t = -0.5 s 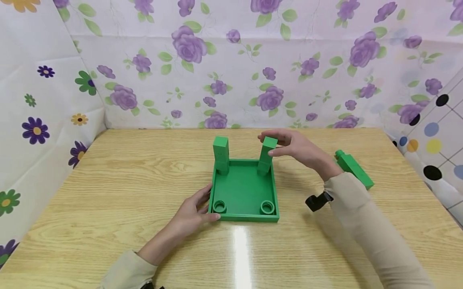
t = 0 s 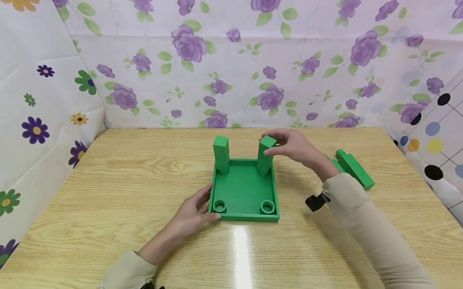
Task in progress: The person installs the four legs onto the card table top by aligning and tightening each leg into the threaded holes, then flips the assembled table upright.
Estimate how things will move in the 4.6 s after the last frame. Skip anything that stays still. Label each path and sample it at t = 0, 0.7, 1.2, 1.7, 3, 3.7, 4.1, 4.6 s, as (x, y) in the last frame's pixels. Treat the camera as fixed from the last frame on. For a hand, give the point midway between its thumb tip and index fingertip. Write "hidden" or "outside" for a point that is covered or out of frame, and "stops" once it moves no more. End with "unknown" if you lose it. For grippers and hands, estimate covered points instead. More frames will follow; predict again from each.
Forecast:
right hand: (259, 144) (259, 147) (258, 146) (262, 142) (260, 147) (260, 146) (260, 144) (282, 156)

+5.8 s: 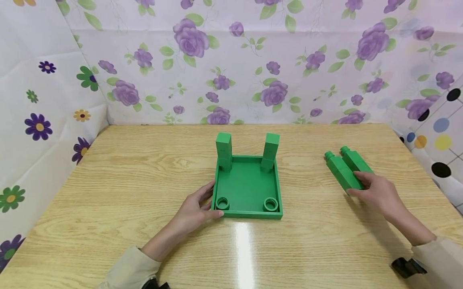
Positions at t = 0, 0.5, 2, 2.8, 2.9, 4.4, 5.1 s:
green table leg: (344, 173) (342, 174) (315, 162) (270, 166) (268, 167) (221, 189) (220, 192)
right hand: (344, 179) (343, 184) (324, 154) (269, 146) (265, 147) (209, 174) (212, 178)

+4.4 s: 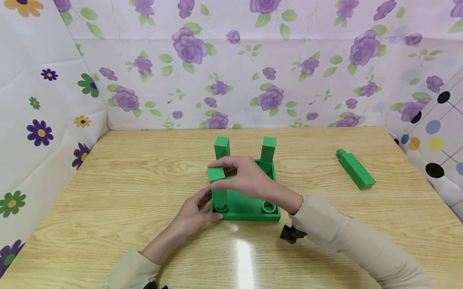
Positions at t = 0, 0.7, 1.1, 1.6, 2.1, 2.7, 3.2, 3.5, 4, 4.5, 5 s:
right hand: (208, 176) (210, 180) (215, 181) (213, 182) (213, 188) (208, 184) (209, 183) (208, 186) (211, 187) (213, 186) (208, 187)

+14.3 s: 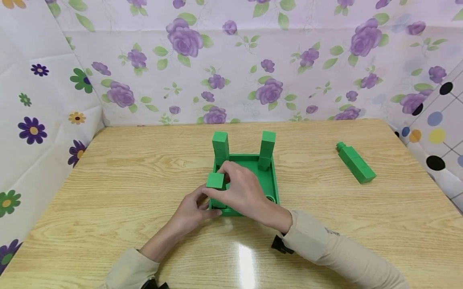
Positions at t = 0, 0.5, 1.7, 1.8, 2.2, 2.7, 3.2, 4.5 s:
green table leg: (356, 163) (356, 163) (356, 163) (356, 163) (354, 161) (353, 163) (342, 164) (316, 161)
right hand: (209, 185) (218, 183) (341, 157) (345, 159) (351, 166) (354, 172) (345, 168) (326, 153)

